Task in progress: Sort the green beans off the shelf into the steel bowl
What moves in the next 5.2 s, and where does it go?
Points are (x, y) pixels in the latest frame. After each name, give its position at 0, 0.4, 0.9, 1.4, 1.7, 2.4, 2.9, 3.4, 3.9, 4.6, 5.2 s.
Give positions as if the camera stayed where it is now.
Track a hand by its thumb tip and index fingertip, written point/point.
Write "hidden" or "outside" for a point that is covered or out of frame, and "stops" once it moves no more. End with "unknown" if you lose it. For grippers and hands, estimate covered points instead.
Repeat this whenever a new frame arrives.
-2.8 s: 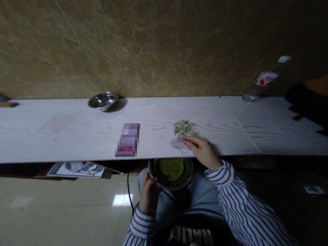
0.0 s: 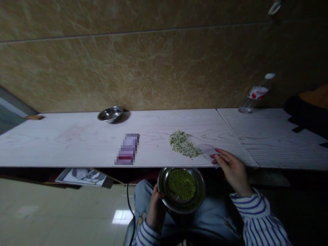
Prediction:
steel bowl of green beans: (181, 189) (181, 187) (179, 185) (178, 186) (179, 185) (182, 186) (181, 188) (183, 189) (186, 188) stops
clear plastic protractor: (208, 152) (211, 150) (210, 149) (197, 160) (191, 153) (192, 139) (207, 139) (204, 143) (201, 149) (208, 152) (208, 155)
left hand: (164, 190)/(165, 180) (165, 189)/(165, 177) (163, 185)/(163, 174) (162, 185)/(162, 175) (162, 185)/(162, 173) (165, 187)/(164, 175) (165, 190)/(164, 178) (167, 190)/(167, 178) (170, 190)/(169, 177) stops
right hand: (214, 154)/(213, 150) (215, 154)/(216, 149) (214, 151)/(215, 147) (206, 157)/(202, 158) (201, 151)/(196, 151) (199, 138)/(196, 137) (213, 141)/(211, 138) (209, 145)/(208, 143) (203, 150)/(203, 148) (214, 154)/(213, 151) (215, 157)/(214, 154)

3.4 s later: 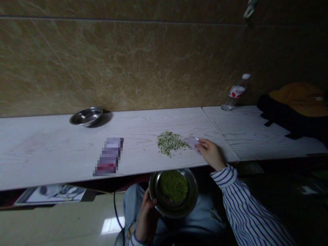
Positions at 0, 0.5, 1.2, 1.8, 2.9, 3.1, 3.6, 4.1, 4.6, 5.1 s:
clear plastic protractor: (192, 143) (189, 149) (196, 151) (196, 154) (187, 156) (185, 156) (179, 162) (179, 157) (169, 150) (177, 142)
right hand: (196, 145)/(195, 142) (192, 150)/(191, 147) (202, 153)/(201, 150) (202, 156)/(201, 153) (193, 157)/(192, 154) (192, 157)/(190, 154) (187, 163)/(184, 160) (185, 157)/(182, 154) (175, 153)/(172, 149) (184, 144)/(181, 140)

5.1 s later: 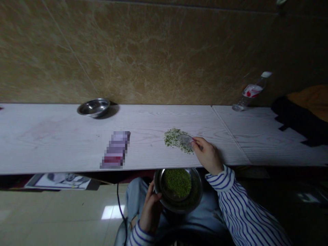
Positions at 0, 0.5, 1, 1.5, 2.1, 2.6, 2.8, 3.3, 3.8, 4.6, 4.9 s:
steel bowl of green beans: (178, 189) (177, 188) (177, 188) (176, 189) (174, 188) (172, 188) (172, 188) (171, 187) (168, 186) (158, 184) (158, 184)
clear plastic protractor: (186, 140) (184, 142) (184, 148) (183, 160) (182, 152) (175, 154) (179, 150) (177, 148) (173, 150) (162, 146) (161, 153)
left hand: (160, 191)/(159, 178) (160, 191)/(158, 177) (159, 192)/(157, 177) (158, 192)/(156, 178) (157, 193)/(155, 178) (155, 192)/(153, 178) (154, 193)/(152, 178) (153, 192)/(151, 178) (151, 192)/(149, 177) (140, 189)/(139, 176) (139, 189)/(139, 176)
right hand: (193, 143)/(190, 139) (191, 144)/(187, 141) (193, 151)/(189, 147) (192, 161)/(188, 156) (190, 155)/(185, 151) (184, 155)/(180, 151) (186, 153)/(183, 149) (183, 152)/(180, 148) (181, 152)/(178, 148) (170, 148)/(166, 145) (170, 152)/(165, 150)

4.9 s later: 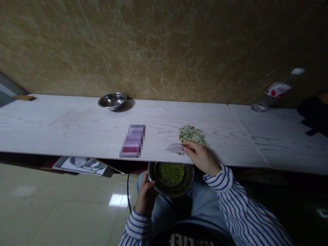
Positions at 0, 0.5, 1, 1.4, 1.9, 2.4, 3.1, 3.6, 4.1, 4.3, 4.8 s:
steel bowl of green beans: (171, 177) (175, 178) (168, 178) (154, 176) (161, 182) (175, 189) (181, 191) (184, 189) (180, 182) (181, 181) (187, 179)
clear plastic protractor: (176, 148) (180, 149) (172, 146) (155, 146) (163, 155) (193, 155) (211, 164) (216, 158) (215, 141) (216, 140) (218, 140)
left hand: (155, 180)/(154, 168) (159, 180)/(157, 167) (151, 182)/(150, 170) (138, 184)/(137, 170) (145, 194)/(143, 176) (161, 197)/(160, 182) (166, 203)/(164, 185) (168, 198)/(165, 180) (167, 190)/(162, 171) (168, 185)/(164, 169) (173, 180)/(168, 164)
right hand: (185, 148)/(180, 145) (189, 153)/(185, 149) (179, 148)/(176, 145) (163, 145)/(158, 143) (173, 153)/(168, 151) (205, 159)/(201, 152) (223, 171)/(219, 163) (227, 165)/(224, 158) (222, 147)/(221, 142) stops

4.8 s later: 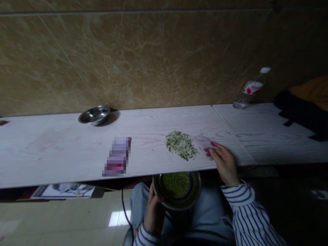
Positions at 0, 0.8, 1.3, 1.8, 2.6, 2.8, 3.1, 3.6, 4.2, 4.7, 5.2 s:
steel bowl of green beans: (177, 189) (174, 189) (173, 192) (174, 193) (178, 194) (179, 193) (178, 194) (179, 194) stops
clear plastic protractor: (203, 143) (206, 141) (194, 154) (187, 156) (188, 146) (186, 148) (189, 151) (192, 153) (196, 153) (196, 156) (194, 158)
left hand: (162, 193)/(158, 175) (159, 194)/(156, 176) (158, 198)/(155, 179) (158, 199)/(155, 179) (162, 199)/(159, 179) (162, 200)/(159, 178) (162, 200)/(159, 179) (163, 201)/(159, 179) stops
right hand: (209, 148)/(209, 144) (211, 146)/(211, 142) (201, 154)/(199, 150) (196, 154)/(190, 151) (197, 146)/(192, 143) (194, 148)/(189, 144) (198, 151)/(192, 147) (202, 154)/(196, 149) (205, 156)/(200, 151) (205, 158)/(200, 153) (204, 159)/(198, 155)

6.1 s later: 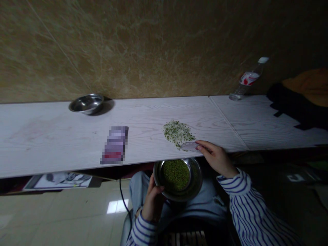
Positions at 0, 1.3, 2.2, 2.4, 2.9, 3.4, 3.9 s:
clear plastic protractor: (190, 146) (191, 147) (189, 148) (185, 147) (183, 136) (185, 136) (189, 139)
right hand: (199, 146)/(193, 143) (200, 148)/(196, 143) (199, 149)/(193, 145) (194, 147)/(189, 143) (192, 136)/(186, 132) (194, 136)/(189, 132) (197, 140)/(192, 136)

